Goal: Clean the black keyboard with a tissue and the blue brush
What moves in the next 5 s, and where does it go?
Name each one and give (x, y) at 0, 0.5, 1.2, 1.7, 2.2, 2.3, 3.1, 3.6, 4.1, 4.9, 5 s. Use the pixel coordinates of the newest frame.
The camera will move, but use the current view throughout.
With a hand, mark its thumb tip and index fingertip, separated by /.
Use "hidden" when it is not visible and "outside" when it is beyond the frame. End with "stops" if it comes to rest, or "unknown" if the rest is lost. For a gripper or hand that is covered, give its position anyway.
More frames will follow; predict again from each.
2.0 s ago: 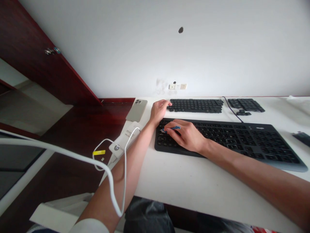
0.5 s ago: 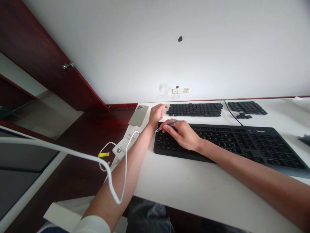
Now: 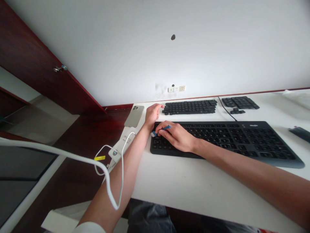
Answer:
small blue brush: (161, 130) (161, 131) (161, 130) (161, 130) (161, 129) (160, 132) (162, 129) (162, 128) (160, 132) (159, 138) (160, 134)
right hand: (160, 131)/(157, 135) (159, 131)/(157, 135) (159, 130)/(157, 134) (160, 131)/(157, 135) (160, 130)/(158, 135) (160, 130)/(158, 135) (161, 129)/(161, 135) (160, 128)/(160, 135) (159, 132)/(157, 138) (157, 137)/(156, 142) (157, 135)/(157, 142)

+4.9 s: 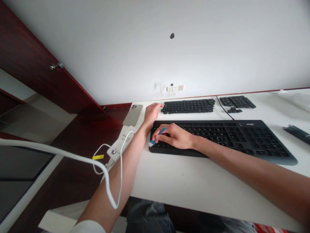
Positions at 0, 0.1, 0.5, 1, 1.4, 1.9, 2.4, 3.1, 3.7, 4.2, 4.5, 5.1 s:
small blue brush: (158, 136) (159, 133) (158, 136) (158, 136) (160, 131) (160, 137) (159, 131) (165, 126) (163, 131) (163, 141) (164, 140) (157, 138)
right hand: (156, 135)/(155, 141) (156, 134)/(156, 141) (156, 137)/(155, 143) (156, 136)/(155, 142) (156, 133)/(156, 140) (156, 135)/(157, 143) (157, 131)/(156, 140) (159, 125)/(161, 135) (159, 130)/(162, 140) (157, 142)/(160, 150) (161, 141)/(162, 150) (156, 141)/(154, 147)

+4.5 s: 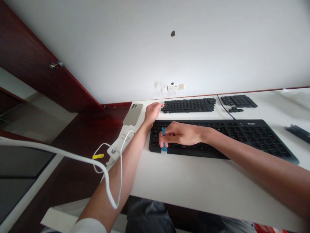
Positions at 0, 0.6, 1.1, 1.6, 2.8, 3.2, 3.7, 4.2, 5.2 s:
small blue brush: (164, 140) (157, 137) (158, 143) (165, 114) (160, 131) (160, 131) (160, 130) (161, 129) (159, 134)
right hand: (161, 141)/(162, 150) (155, 140)/(154, 147) (154, 145)/(154, 154) (165, 106)/(161, 118) (158, 130)/(157, 133) (158, 131)/(157, 134) (158, 130)/(157, 133) (158, 130)/(157, 133) (157, 136)/(155, 138)

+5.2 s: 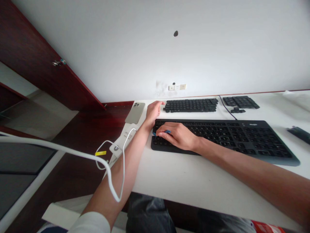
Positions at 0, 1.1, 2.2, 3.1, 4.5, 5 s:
small blue brush: (162, 133) (162, 133) (166, 126) (167, 115) (164, 121) (168, 118)
right hand: (159, 134)/(157, 136) (160, 134)/(159, 137) (163, 124)/(164, 130) (166, 110)/(167, 120) (163, 120)/(160, 125) (166, 115)/(164, 122)

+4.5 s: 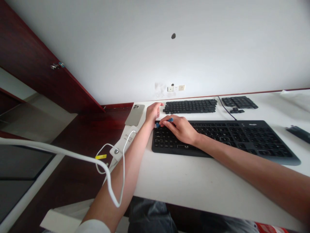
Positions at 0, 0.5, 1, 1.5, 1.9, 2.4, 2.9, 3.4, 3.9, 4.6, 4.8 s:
right hand: (163, 122)/(160, 127) (166, 117)/(165, 124) stops

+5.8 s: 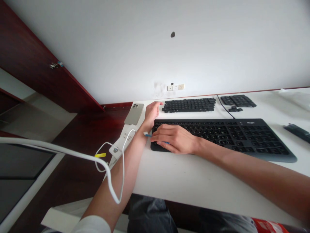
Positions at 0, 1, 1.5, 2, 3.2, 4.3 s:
small blue brush: (157, 139) (157, 134) (167, 118) (170, 116) (171, 114) (173, 116)
right hand: (158, 144)/(150, 142) (159, 137)/(151, 138) (167, 113)/(165, 121) (169, 111)/(167, 120) (170, 112)/(168, 120) (172, 111)/(172, 120)

